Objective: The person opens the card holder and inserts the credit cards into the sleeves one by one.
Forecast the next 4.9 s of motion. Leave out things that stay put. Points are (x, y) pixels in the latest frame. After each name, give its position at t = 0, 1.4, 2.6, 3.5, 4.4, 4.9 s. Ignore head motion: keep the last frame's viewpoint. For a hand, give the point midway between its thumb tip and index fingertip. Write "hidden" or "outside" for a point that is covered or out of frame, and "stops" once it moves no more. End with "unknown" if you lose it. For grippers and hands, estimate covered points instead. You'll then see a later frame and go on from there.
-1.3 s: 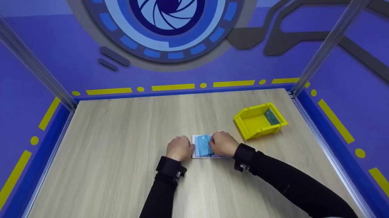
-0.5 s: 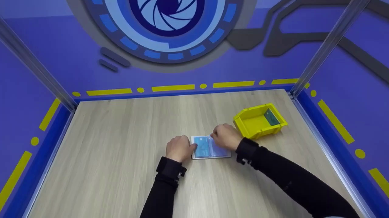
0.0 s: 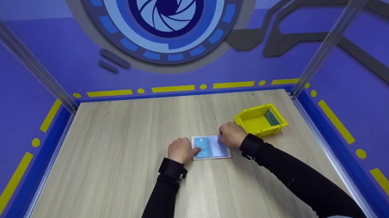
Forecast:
right hand: (221, 140) (219, 137) (203, 141) (248, 119) (279, 121) (282, 119)

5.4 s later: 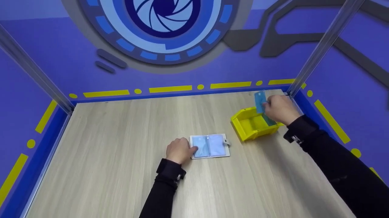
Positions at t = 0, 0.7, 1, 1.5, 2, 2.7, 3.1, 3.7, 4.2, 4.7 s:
blue credit card: (261, 102) (215, 140) (214, 145) (213, 144) (211, 145) (205, 145) (203, 145) stops
right hand: (267, 110) (222, 143) (222, 148) (221, 149) (220, 149) (215, 149) (213, 149) (211, 149) (211, 145) (225, 145)

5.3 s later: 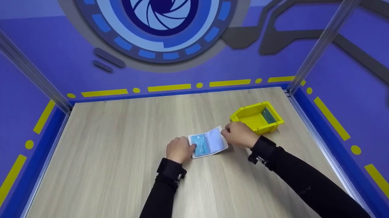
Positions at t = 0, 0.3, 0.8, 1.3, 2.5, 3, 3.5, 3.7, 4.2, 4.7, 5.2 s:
white card holder: (208, 144) (207, 146) (204, 146) (202, 146) (204, 143) (213, 114) (200, 134) (199, 141) (208, 145) stops
right hand: (225, 136) (216, 137) (203, 139) (208, 148) (210, 139) (215, 121) (206, 138) (204, 145) (217, 138) (219, 146) (218, 151)

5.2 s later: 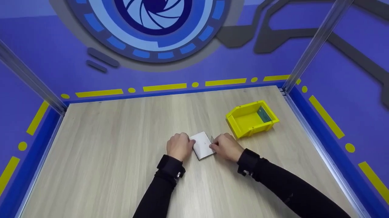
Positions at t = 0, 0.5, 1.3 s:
right hand: (214, 150) (214, 145) (205, 147)

